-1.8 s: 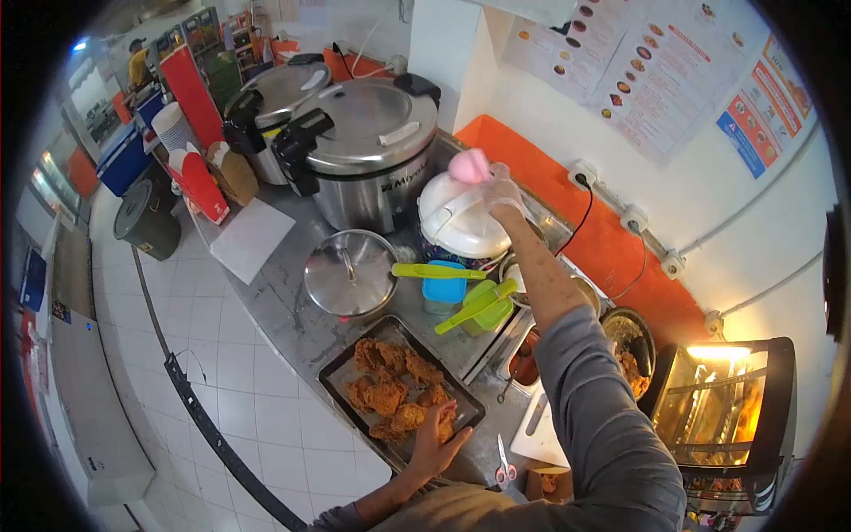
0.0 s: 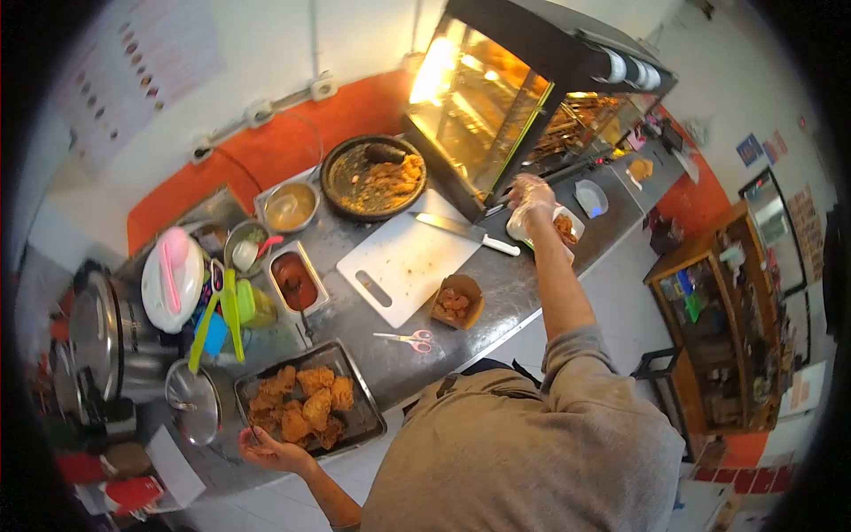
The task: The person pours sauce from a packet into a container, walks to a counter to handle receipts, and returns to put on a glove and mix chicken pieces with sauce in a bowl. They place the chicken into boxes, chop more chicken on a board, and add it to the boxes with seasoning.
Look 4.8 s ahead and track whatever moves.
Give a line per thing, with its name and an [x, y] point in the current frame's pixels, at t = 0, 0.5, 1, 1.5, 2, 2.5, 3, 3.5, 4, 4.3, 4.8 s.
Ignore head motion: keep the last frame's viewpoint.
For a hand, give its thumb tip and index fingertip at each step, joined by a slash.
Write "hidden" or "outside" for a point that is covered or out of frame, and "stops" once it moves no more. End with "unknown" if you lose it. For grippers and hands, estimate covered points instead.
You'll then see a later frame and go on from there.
metal tray of fried chicken with crumbs: hidden [538, 147] [514, 154] [531, 165] [548, 184] [544, 189] [544, 202] [579, 254] [441, 430] [319, 530] [233, 492]
sliding glass warmer door: [565, 140] [609, 124] [610, 124] [610, 124] [610, 124] [610, 124] hidden hidden hidden hidden hidden
left hand: [255, 432]/[247, 432] [417, 336]/[404, 337] [497, 301]/[487, 298] [507, 319]/[497, 318] [542, 271]/[530, 264] [536, 228]/[528, 226] [549, 251]/[541, 248] [583, 322]/[575, 319] [480, 513]/[472, 512] outside outside
right hand: [513, 185]/[510, 182] [558, 153]/[555, 148] [517, 159]/[516, 159] [532, 180]/[534, 183] [566, 216]/[566, 218] [592, 194]/[585, 211] [584, 199]/[579, 196] [634, 250]/[627, 254] [543, 364]/[529, 364] [354, 482]/[364, 475] [272, 497]/[285, 482]

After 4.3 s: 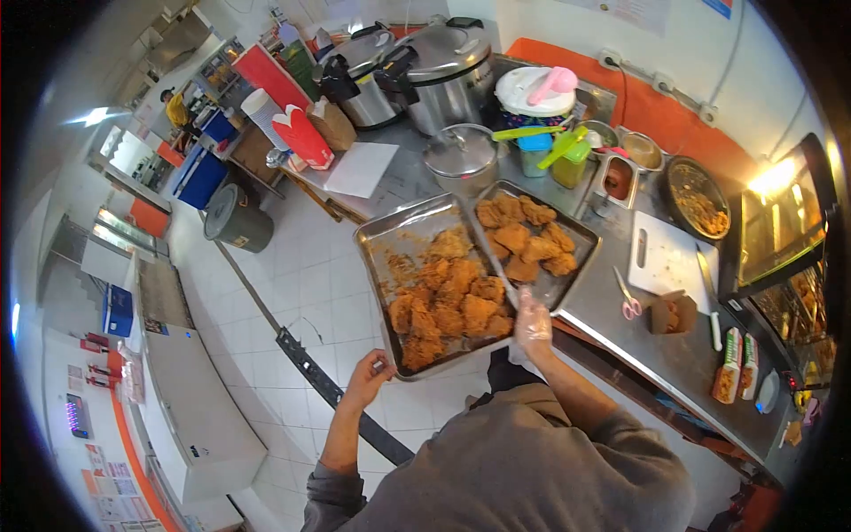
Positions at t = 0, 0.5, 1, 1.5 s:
metal tray of fried chicken with crumbs: [436, 285] [389, 219] [394, 210] [392, 207]
left hand: [396, 368]/[393, 360] [344, 265]/[345, 261] [344, 247]/[346, 242] [343, 245]/[346, 240]
right hand: [524, 290]/[521, 305] [418, 248]/[436, 257] [404, 190]/[412, 186] [382, 207]/[402, 193]

